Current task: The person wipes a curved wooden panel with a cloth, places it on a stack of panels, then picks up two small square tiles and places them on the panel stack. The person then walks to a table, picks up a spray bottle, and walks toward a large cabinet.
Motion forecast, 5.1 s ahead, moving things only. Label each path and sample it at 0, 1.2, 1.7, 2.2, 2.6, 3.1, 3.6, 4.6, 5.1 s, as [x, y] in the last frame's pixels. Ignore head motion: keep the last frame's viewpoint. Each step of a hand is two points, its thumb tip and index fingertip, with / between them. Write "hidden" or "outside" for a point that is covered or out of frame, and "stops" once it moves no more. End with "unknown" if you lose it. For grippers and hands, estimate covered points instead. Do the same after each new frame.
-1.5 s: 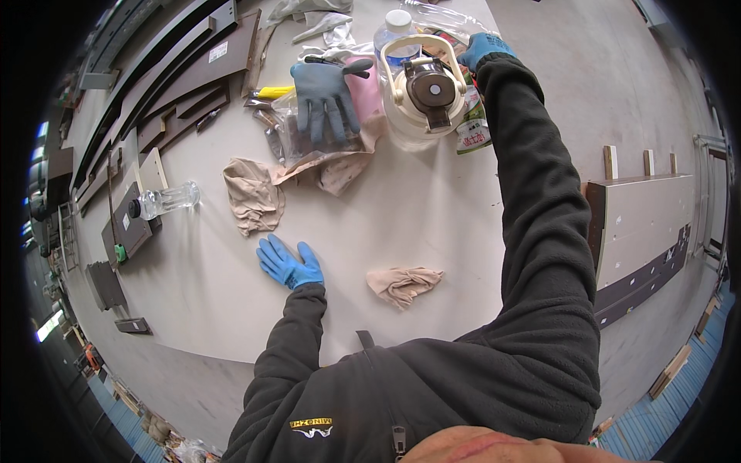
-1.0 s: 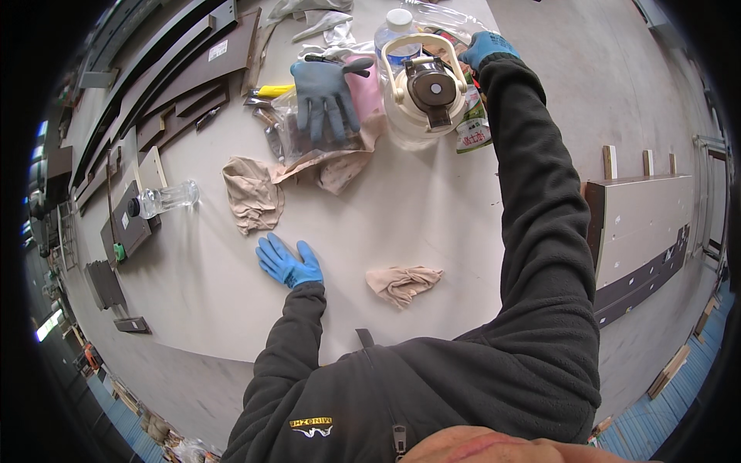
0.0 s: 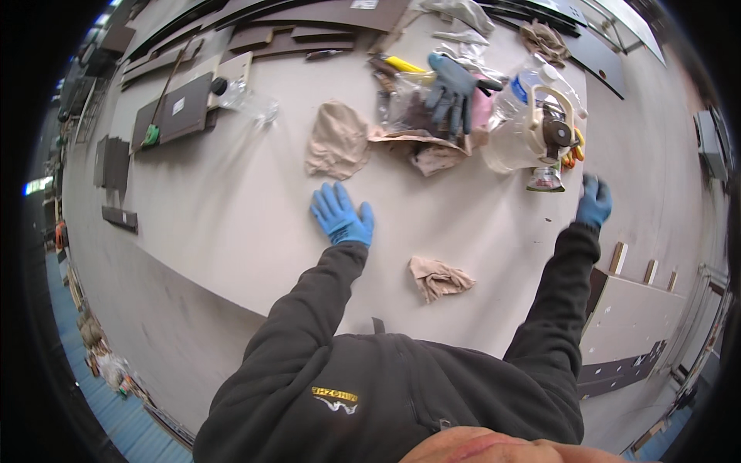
small metal scraper blade: [585, 183] [139, 300] hidden hidden hidden hidden hidden hidden hidden
left hand: [366, 205]/[337, 183] [144, 328]/[147, 317] [186, 350]/[192, 350] [135, 297]/[137, 298] [132, 289]/[134, 290] [112, 247]/[116, 248] [99, 201]/[101, 202] [93, 136]/[93, 138] [94, 125]/[95, 126]
right hand: [589, 175]/[585, 174] [141, 304]/[137, 295] [123, 320]/[124, 315] [114, 289]/[117, 283] [101, 256]/[104, 251] [119, 203]/[123, 200] [106, 159]/[110, 156] [109, 108]/[112, 107] [104, 93]/[106, 92]

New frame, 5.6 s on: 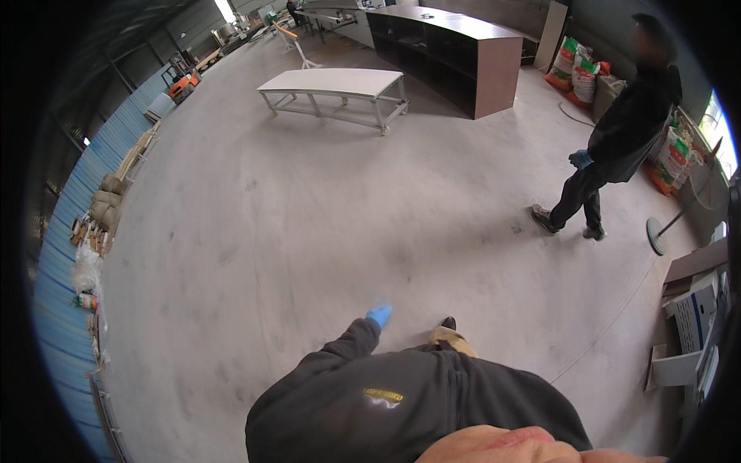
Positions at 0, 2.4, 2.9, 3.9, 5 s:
air blow gun with orange trigger: hidden [431, 13] [431, 13] [439, 28] hidden
clear plastic air hose: hidden [453, 12] [453, 12] [460, 17] [500, 8]
small metal scraper blade: hidden [490, 32] [475, 26] [476, 28] hidden
left hand: [388, 306]/[391, 312] [448, 32]/[444, 29] [436, 18]/[434, 14] [454, 22]/[453, 22] [480, 19]/[480, 20]
right hand: [498, 370]/[500, 377] [489, 33]/[490, 31] [475, 26]/[476, 25] [475, 28]/[476, 28] [505, 24]/[514, 23]

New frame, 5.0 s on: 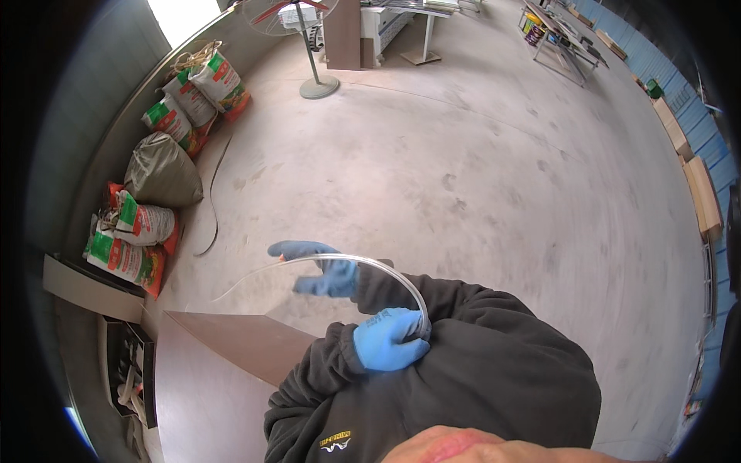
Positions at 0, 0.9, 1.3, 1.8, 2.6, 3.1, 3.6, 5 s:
air blow gun with orange trigger: hidden [363, 219] [449, 211] [552, 204] [651, 204] [622, 251] [642, 219] hidden
clear plastic air hose: [359, 259] [433, 148] [443, 109] [516, 159] [674, 280] [645, 214] [662, 163] [656, 240]
left hand: [424, 344]/[430, 338] [391, 194]/[363, 175] [450, 169]/[435, 146] [532, 197]/[530, 188] [660, 221]/[649, 213] [615, 246]/[606, 239] [639, 224]/[633, 209] [669, 265]/[664, 263]
right hand: [295, 285]/[276, 247] [462, 89]/[453, 94] [462, 97]/[453, 102] [467, 209]/[441, 202] [560, 183]/[559, 181] [654, 201]/[650, 205] [671, 193]/[668, 203] [644, 211]/[641, 211]

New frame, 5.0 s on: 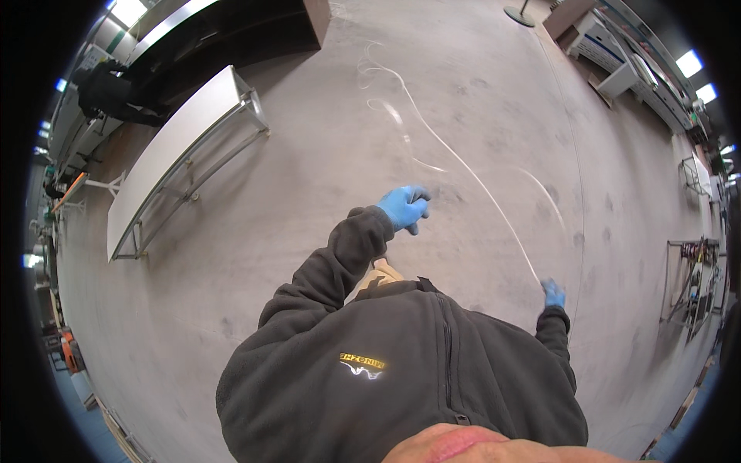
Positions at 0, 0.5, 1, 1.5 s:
air blow gun with orange trigger: hidden [404, 254] [360, 275] [301, 218]
clear plastic air hose: [477, 179] [482, 208] [364, 227] [293, 147]
left hand: [424, 203]/[428, 198] [454, 272]/[453, 268] [400, 309]/[399, 308] [312, 325]/[307, 291]
right hand: [546, 280]/[544, 283] [559, 271]/[577, 256] [378, 271]/[368, 286] [308, 247]/[308, 237]

